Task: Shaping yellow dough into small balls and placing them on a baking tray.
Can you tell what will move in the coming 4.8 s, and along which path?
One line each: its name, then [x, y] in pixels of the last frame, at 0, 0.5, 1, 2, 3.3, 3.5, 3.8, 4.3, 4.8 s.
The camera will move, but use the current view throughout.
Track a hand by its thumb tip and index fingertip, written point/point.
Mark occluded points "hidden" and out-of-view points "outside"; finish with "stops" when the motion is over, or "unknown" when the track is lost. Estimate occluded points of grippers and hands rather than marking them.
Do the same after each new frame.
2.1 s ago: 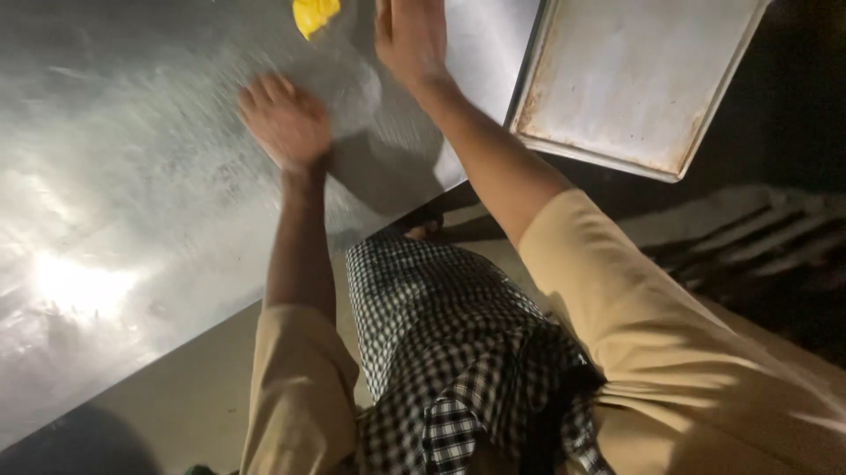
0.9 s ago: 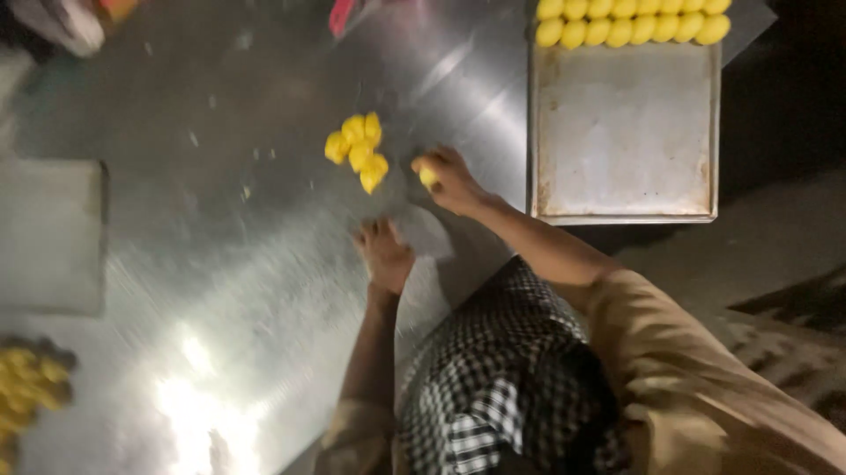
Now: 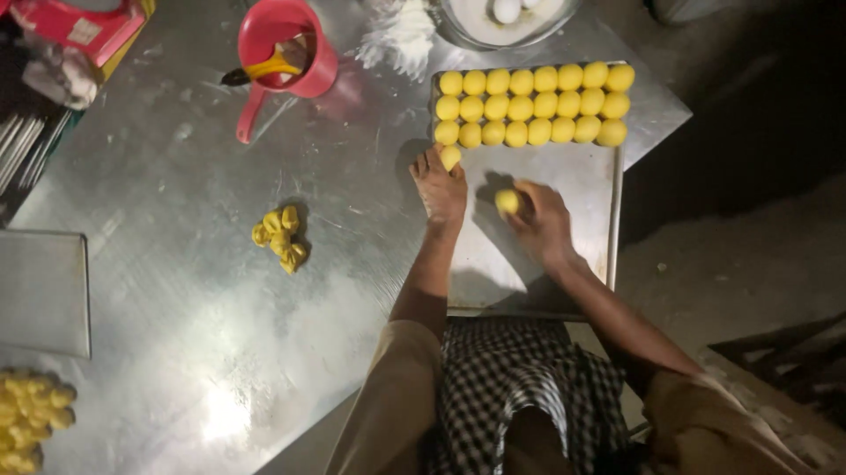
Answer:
yellow dough ball: [508, 201] [476, 163] stops
yellow dough ball: [292, 257] [291, 251] [358, 303] hidden hidden hidden hidden hidden hidden
yellow dough ball: [282, 243] [282, 243] [356, 282] hidden hidden [357, 270] [330, 232] stops
left hand: [456, 164]/[441, 145] [333, 238]/[294, 234] [344, 313]/[323, 300] [287, 299]/[275, 295] [310, 362]/[302, 356] [284, 335]/[275, 327] [276, 289]/[266, 287] [306, 359]/[292, 352] [294, 301]/[281, 299]
right hand: [505, 215]/[517, 184] [481, 182]/[489, 155] [345, 309]/[341, 291] [303, 253]/[309, 252] [357, 324]/[356, 316] [344, 285]/[338, 277] [312, 246]/[309, 243] [369, 306]/[362, 297] [314, 259]/[313, 254]

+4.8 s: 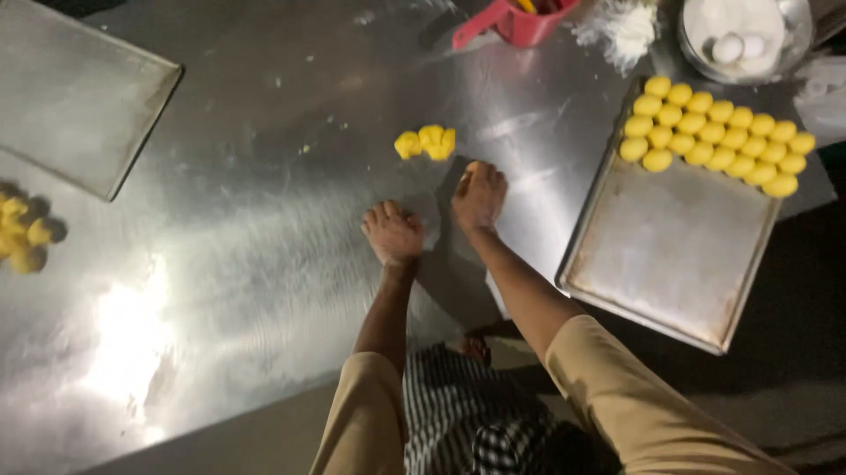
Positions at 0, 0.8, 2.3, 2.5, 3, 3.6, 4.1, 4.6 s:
yellow dough ball: hidden hidden [557, 199] [698, 185] [686, 163] [685, 160] [678, 164] [678, 164]
yellow dough ball: [472, 168] hidden [603, 247] [688, 276] [731, 241] [700, 169] stops
left hand: [408, 219]/[394, 212] [401, 209]/[389, 204] [543, 205]/[554, 188] [683, 197]/[699, 168] [668, 185]/[684, 147] [668, 178]/[677, 147] [532, 227]/[529, 205] [371, 313]/[367, 301]
right hand: [465, 180]/[470, 174] [491, 163]/[495, 154] [599, 255]/[614, 230] [689, 288]/[701, 267] [727, 247]/[748, 227] [697, 183]/[717, 158] [655, 191]/[661, 173] [425, 157]/[434, 126]

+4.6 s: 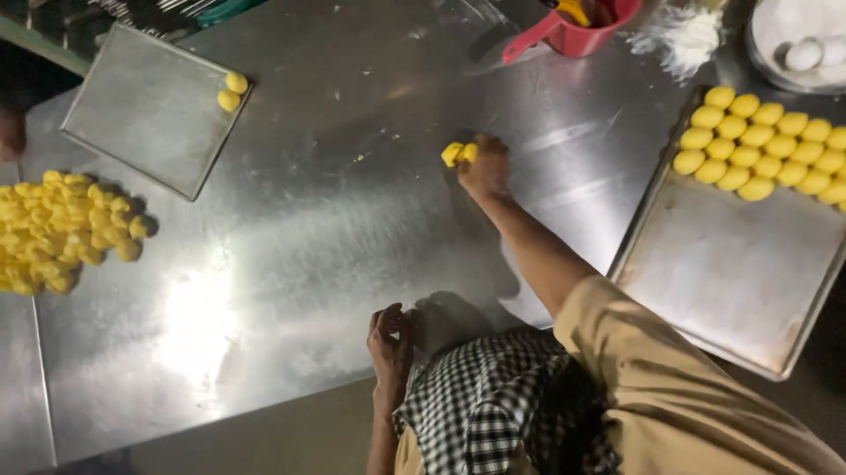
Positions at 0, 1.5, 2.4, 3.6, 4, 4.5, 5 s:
yellow dough ball: hidden hidden hidden [529, 185] [481, 220] [553, 170] [547, 185]
left hand: [405, 313]/[402, 302] [413, 317]/[405, 305] [411, 306]/[400, 298] [428, 233]/[415, 229] [443, 266]/[435, 254] [434, 233]/[424, 223] [422, 279]/[423, 267]
right hand: [463, 166]/[472, 137] [519, 284]/[513, 273] [524, 269]/[523, 260] [523, 200]/[526, 189] [483, 228]/[482, 223] [543, 189]/[552, 176] [517, 252]/[520, 243]

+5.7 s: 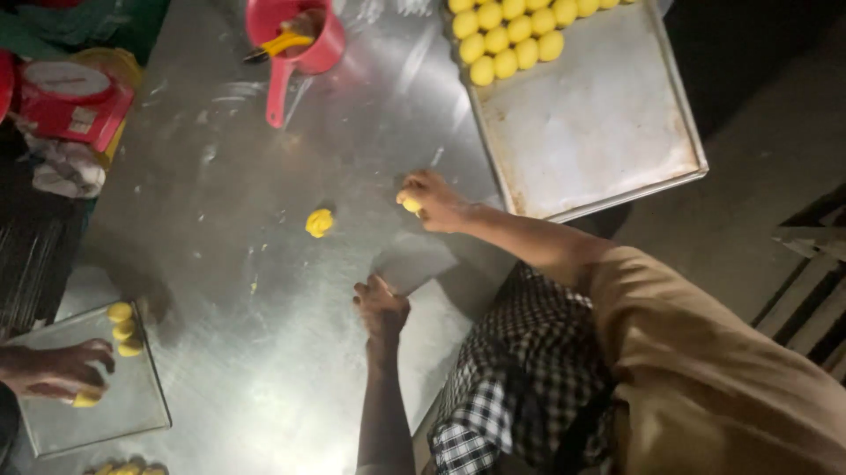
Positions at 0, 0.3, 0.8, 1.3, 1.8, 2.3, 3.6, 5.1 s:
yellow dough ball: hidden [504, 146] [582, 38] stops
yellow dough ball: [411, 203] [547, 171] [687, 85] [606, 28] stops
yellow dough ball: [319, 223] [319, 223] [319, 223] [319, 223] [319, 223] [332, 234] [410, 196] [415, 193]
left hand: [400, 284]/[378, 275] [508, 161]/[498, 127] [584, 53]/[579, 26] [519, 149]/[500, 131] [405, 366]/[392, 370] [383, 412]/[380, 414] [408, 382]/[396, 388] [403, 383]/[396, 390]
right hand: [419, 209]/[407, 190] [541, 188]/[543, 158] [674, 106]/[682, 79] [595, 50]/[603, 14] [532, 111]/[527, 77] [342, 244]/[322, 230] [410, 205]/[405, 186] [419, 205]/[408, 188]

